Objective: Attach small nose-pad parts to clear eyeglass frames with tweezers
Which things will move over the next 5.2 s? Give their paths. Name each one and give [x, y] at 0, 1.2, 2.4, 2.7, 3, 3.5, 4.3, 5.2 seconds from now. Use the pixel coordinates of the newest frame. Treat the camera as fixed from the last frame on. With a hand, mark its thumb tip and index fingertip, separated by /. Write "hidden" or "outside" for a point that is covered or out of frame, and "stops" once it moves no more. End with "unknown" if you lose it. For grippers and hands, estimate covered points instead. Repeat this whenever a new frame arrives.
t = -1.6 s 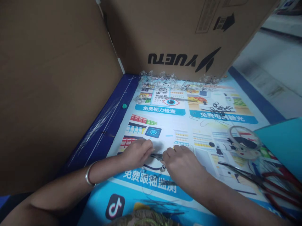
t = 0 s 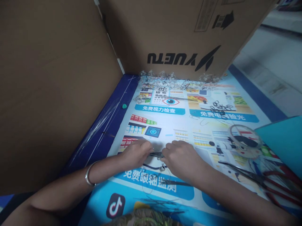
small dark metal pliers: [159, 155] [160, 155] [160, 157] [163, 160] [165, 161] [167, 163] [163, 159] [165, 164]
left hand: [150, 149]/[149, 154] [151, 151]/[148, 154] [148, 155]/[146, 157] [147, 153]/[144, 155] [146, 152]/[144, 154] [147, 154]/[145, 156] [149, 156]/[150, 155] [150, 157]/[151, 158]
right hand: [163, 156]/[168, 159] [163, 159]/[168, 158] [163, 160]/[168, 160] [167, 162]/[171, 163] [170, 164]/[174, 166] [171, 165]/[175, 167] [169, 160]/[171, 163] [171, 165]/[174, 167]

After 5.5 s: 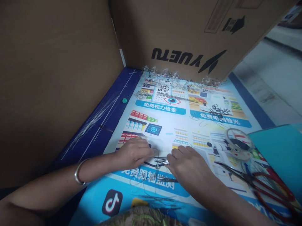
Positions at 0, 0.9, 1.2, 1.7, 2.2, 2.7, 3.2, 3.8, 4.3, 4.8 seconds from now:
small dark metal pliers: [164, 161] [164, 159] [164, 158] [162, 156] [162, 156] [162, 156] [164, 152] [167, 146] [182, 131] [181, 130]
thin clear wire frame: [149, 171] [149, 172] [148, 171] [146, 169] [147, 169] [147, 168] [148, 166] [151, 157] [170, 140] [168, 139]
left hand: [150, 155]/[155, 155] [149, 156]/[151, 157] [151, 153]/[152, 154] [151, 151]/[149, 154] [150, 153]/[149, 155] [148, 154]/[150, 156] [149, 151]/[151, 153] [153, 138]/[154, 141] [171, 121]/[170, 124] [170, 122]/[170, 126]
right hand: [170, 163]/[174, 165] [171, 161]/[174, 166] [169, 162]/[173, 166] [164, 159]/[168, 160] [165, 160]/[168, 160] [165, 159]/[169, 161] [166, 156]/[170, 157] [169, 149]/[173, 150] [185, 132]/[187, 135] [183, 132]/[186, 136]

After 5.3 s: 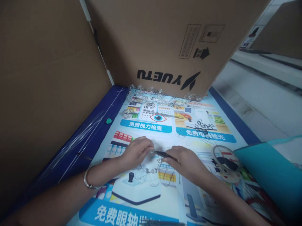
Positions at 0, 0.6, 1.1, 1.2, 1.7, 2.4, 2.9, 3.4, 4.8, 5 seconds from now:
small dark metal pliers: [165, 155] [165, 157] [167, 156] [170, 158] [177, 173] [176, 170] [177, 168] [175, 170] [171, 149] [174, 149]
thin clear wire frame: [149, 167] [149, 170] [147, 173] [146, 173] [148, 170] stops
left hand: [153, 148]/[152, 151] [152, 148]/[152, 152] [150, 149]/[149, 153] [150, 149]/[149, 153] [148, 147]/[148, 150] [149, 147]/[149, 150] [150, 148]/[149, 151] [150, 148]/[149, 151] [146, 149]/[153, 153] [146, 149]/[153, 152]
right hand: [166, 158]/[169, 162] [165, 159]/[170, 164] [167, 159]/[172, 162] [171, 160]/[177, 162] [182, 173]/[187, 177] [187, 169]/[188, 177] [182, 169]/[186, 171] [180, 170]/[184, 173] [171, 151]/[172, 150] [175, 152]/[178, 153]

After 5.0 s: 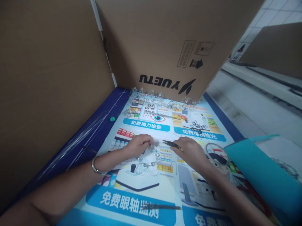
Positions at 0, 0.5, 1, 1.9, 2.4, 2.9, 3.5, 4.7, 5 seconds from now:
small dark metal pliers: [172, 144] [167, 144] [167, 144] [164, 144] [164, 146] [163, 147] stops
left hand: [147, 143]/[153, 146] [147, 143]/[153, 146] [149, 142]/[154, 144] stops
right hand: [172, 147]/[175, 148] [171, 145]/[173, 148] [170, 145]/[173, 149] [164, 146]/[166, 148] [164, 148]/[167, 149] [162, 148]/[165, 150] [162, 149]/[164, 151] [164, 151]/[168, 154] [163, 150]/[167, 153]

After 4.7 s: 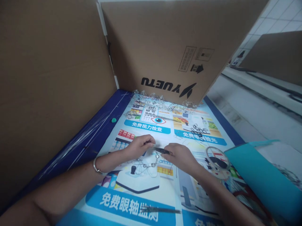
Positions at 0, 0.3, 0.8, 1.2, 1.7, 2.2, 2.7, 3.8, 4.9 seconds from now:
small dark metal pliers: [163, 151] [163, 150] [163, 149] [163, 149] [163, 148] [163, 149] [163, 149] [169, 145] [161, 153]
right hand: [164, 154]/[168, 156] [163, 153]/[167, 156] [162, 151]/[164, 152] [163, 151]/[165, 151] [162, 150]/[165, 151] [163, 150]/[165, 152] [163, 152]/[165, 155] [169, 148]/[169, 148] [161, 155]/[167, 157]

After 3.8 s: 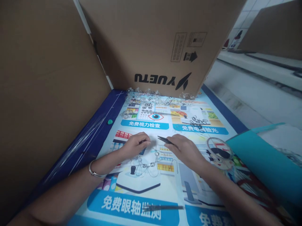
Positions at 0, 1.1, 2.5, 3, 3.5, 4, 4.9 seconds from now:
small dark metal pliers: [167, 141] [160, 150] stops
right hand: [167, 144]/[168, 145] [160, 152]/[167, 153] stops

